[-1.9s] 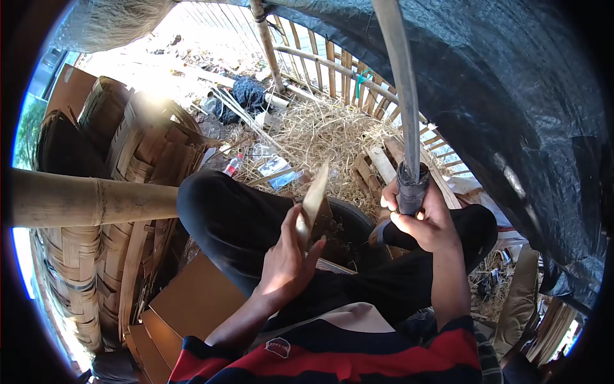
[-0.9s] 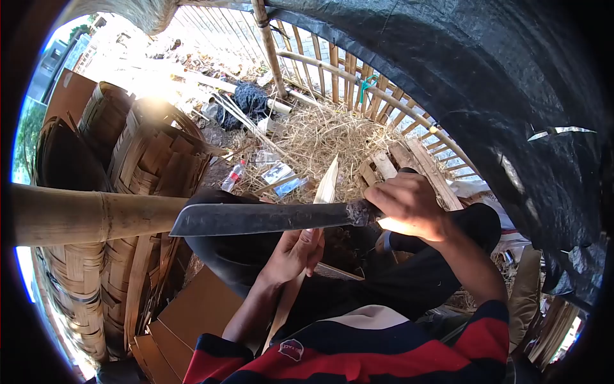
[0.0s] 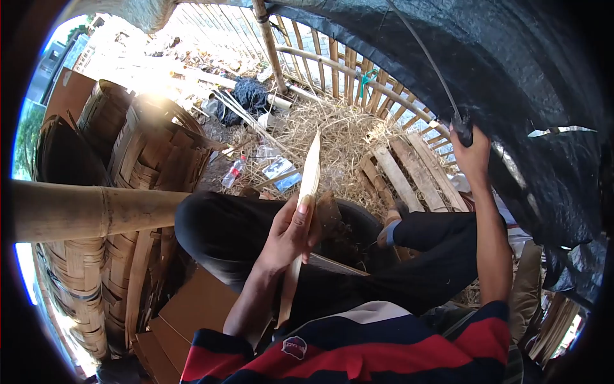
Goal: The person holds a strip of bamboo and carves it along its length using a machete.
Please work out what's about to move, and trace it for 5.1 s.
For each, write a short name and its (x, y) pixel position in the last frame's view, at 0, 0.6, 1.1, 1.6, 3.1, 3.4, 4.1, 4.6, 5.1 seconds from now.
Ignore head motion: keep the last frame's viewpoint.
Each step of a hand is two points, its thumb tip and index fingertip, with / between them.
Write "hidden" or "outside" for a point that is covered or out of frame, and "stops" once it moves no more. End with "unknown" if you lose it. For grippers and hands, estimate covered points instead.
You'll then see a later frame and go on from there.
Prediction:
machete: (438, 72) (308, 176) (343, 120) (355, 90) (306, 162) (309, 168) (329, 163) (408, 72) (301, 164)
pointed bamboo strip: (301, 219) (328, 223) (322, 218) (321, 219) (331, 218) (334, 214) (338, 218) (303, 209) (328, 215)
left hand: (304, 202)/(318, 211) (342, 203)/(351, 204) (329, 203)/(337, 216) (326, 194)/(338, 213) (342, 200)/(347, 201) (345, 201)/(350, 201) (354, 199)/(355, 194) (309, 191)/(311, 194) (334, 198)/(346, 193)
right hand: (452, 129)/(458, 122) (409, 176)/(408, 159) (423, 137)/(421, 122) (427, 143)/(432, 136) (407, 170)/(401, 154) (399, 176)/(390, 155) (406, 156)/(400, 144) (456, 123)/(460, 109) (401, 162)/(392, 144)

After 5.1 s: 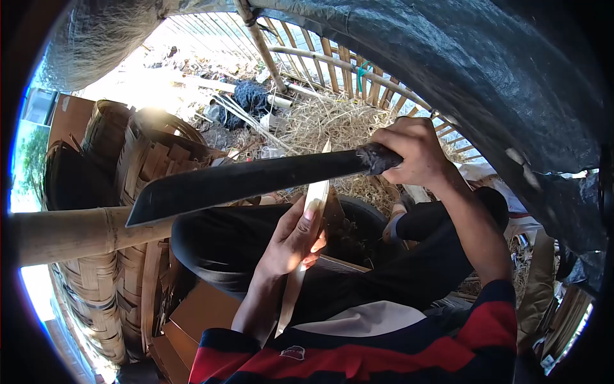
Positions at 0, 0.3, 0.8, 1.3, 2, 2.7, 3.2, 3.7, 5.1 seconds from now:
machete: (278, 173) (290, 149) (302, 126) (288, 174) (290, 145) (372, 75) (283, 152) (292, 164) (284, 91)
pointed bamboo strip: (308, 223) (300, 226) (302, 229) (314, 223) (306, 229) (290, 222) (306, 228) (316, 222) (317, 235)
left hand: (310, 206)/(328, 198) (294, 211)/(319, 217) (309, 204)/(320, 210) (325, 218)/(323, 196) (299, 205)/(321, 197) (301, 219)/(306, 208) (310, 215)/(326, 212) (324, 204)/(327, 193) (325, 214)/(332, 218)
right hand: (385, 161)/(372, 143) (392, 145)/(382, 125) (398, 146)/(396, 132) (378, 155)/(371, 148) (387, 160)/(381, 145) (421, 114)/(425, 107) (382, 161)/(374, 145) (377, 160)/(363, 141) (367, 182)/(344, 151)

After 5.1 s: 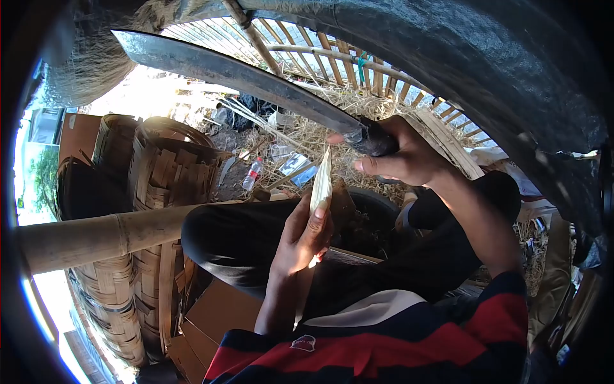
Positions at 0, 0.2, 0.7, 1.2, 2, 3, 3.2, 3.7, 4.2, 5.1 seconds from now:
machete: (269, 87) (269, 90) (270, 98) (268, 96) (273, 95) (273, 94) (281, 80) (277, 87) (280, 89) (308, 85)
pointed bamboo strip: (316, 226) (316, 227) (317, 226) (317, 225) (317, 227) (318, 227) (318, 226) (318, 226) (319, 226) (308, 214)
left hand: (321, 204)/(331, 208) (321, 207)/(330, 210) (323, 208)/(332, 206) (324, 207)/(331, 209) (324, 207)/(332, 208) (325, 209)/(333, 209) (324, 208)/(333, 208) (327, 207)/(331, 213) (326, 209)/(335, 201) (307, 178)/(323, 186)
right hand: (358, 168)/(335, 140) (362, 169)/(338, 146) (360, 170)/(349, 155) (359, 172)/(342, 155) (363, 171)/(353, 164) (362, 170)/(346, 155) (366, 167)/(340, 139) (365, 169)/(338, 140) (365, 169)/(343, 147) (373, 151)/(374, 142)

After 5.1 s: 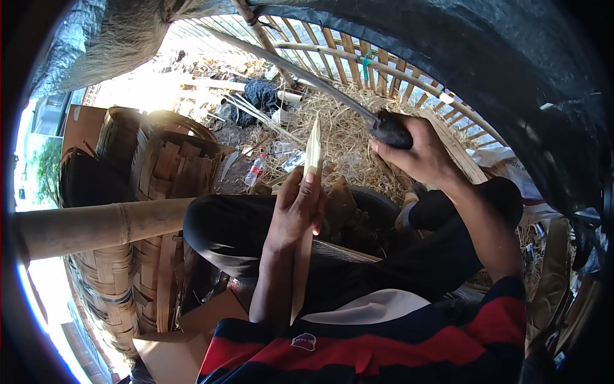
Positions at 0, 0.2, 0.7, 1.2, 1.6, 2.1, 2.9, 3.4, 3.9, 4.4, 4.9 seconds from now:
machete: (312, 81) (278, 143) (256, 157) (339, 77) (369, 55) (274, 116) (353, 67) (277, 176) (270, 202) (261, 226) (255, 162)
pointed bamboo strip: (308, 206) (314, 207) (321, 203) (325, 215) (321, 200) (319, 178) (324, 163) (315, 111) (298, 117) (278, 132) (257, 147)
left hand: (309, 171)/(324, 179) (305, 162)/(326, 174) (316, 174)/(332, 180) (316, 258)/(326, 248) (316, 248)/(318, 247) (325, 192)/(330, 187) (299, 216)/(309, 224) (285, 199)/(296, 209) (275, 213)/(289, 223) (275, 217)/(280, 232) (261, 227)/(266, 238)
right hand: (374, 146)/(375, 137) (362, 180)/(370, 170) (332, 192)/(334, 176) (351, 136)/(363, 138) (370, 111)/(382, 118) (323, 176)/(331, 163) (368, 120)/(379, 116) (355, 173)/(358, 167) (350, 186)/(345, 176) (331, 200)/(322, 188) (322, 155)/(323, 144)

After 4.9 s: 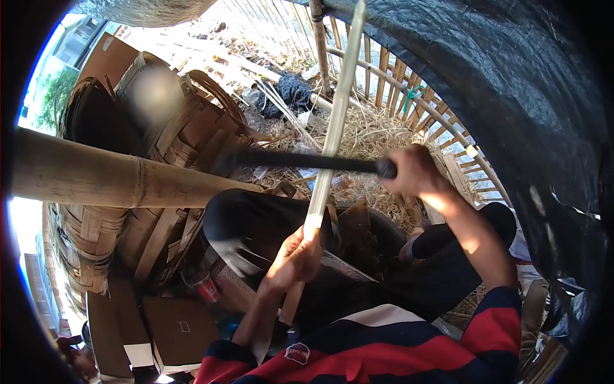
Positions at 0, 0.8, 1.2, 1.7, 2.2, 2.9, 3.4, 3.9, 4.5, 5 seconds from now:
machete: (312, 161) (311, 205) (324, 202) (376, 105) (313, 199) (318, 194) (330, 181) (364, 110) (312, 96) (401, 30)
pointed bamboo strip: (331, 149) (335, 157) (341, 157) (347, 166) (348, 160) (357, 166) (352, 165) (352, 163) (376, 113) (393, 124)
left hand: (312, 232)/(312, 244) (326, 223)/(324, 233) (333, 226)/(329, 228) (332, 230)/(334, 231) (332, 226)/(331, 235) (337, 233)/(337, 239) (335, 231)/(334, 234) (338, 232)/(338, 236) (337, 243)/(338, 244) (340, 269)/(343, 260)
right hand: (383, 176)/(385, 166) (379, 195)/(386, 186) (393, 192)/(398, 182) (425, 150)/(431, 147) (384, 198)/(388, 190) (388, 194)/(393, 188) (397, 182)/(401, 178) (410, 156)/(417, 157) (383, 161)/(391, 140) (394, 163)/(390, 148)

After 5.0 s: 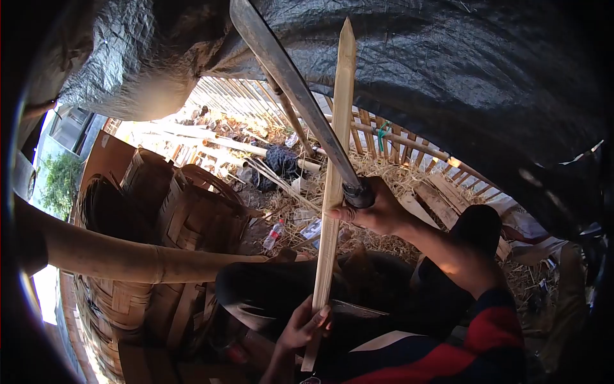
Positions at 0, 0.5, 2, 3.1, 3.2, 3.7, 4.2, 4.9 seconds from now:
machete: (309, 108) (243, 226) (298, 211) (302, 247) (303, 241) (322, 218) (317, 208) (319, 200)
pointed bamboo strip: (334, 182) (257, 167) (328, 190) (325, 253) (322, 251) (313, 262) (318, 260) (321, 264)
left hand: (327, 308)/(332, 301) (268, 208)/(277, 205) (328, 226)/(332, 229) (327, 273)/(329, 271) (324, 273)/(326, 272) (314, 286)/(317, 287) (322, 295)/(324, 293) (324, 295)/(325, 295)
right hand: (333, 216)/(332, 203) (340, 251)/(343, 228) (360, 213)/(366, 193) (353, 236)/(361, 225) (356, 231)/(365, 221) (370, 213)/(376, 202) (365, 213)/(372, 204) (366, 209)/(373, 204)

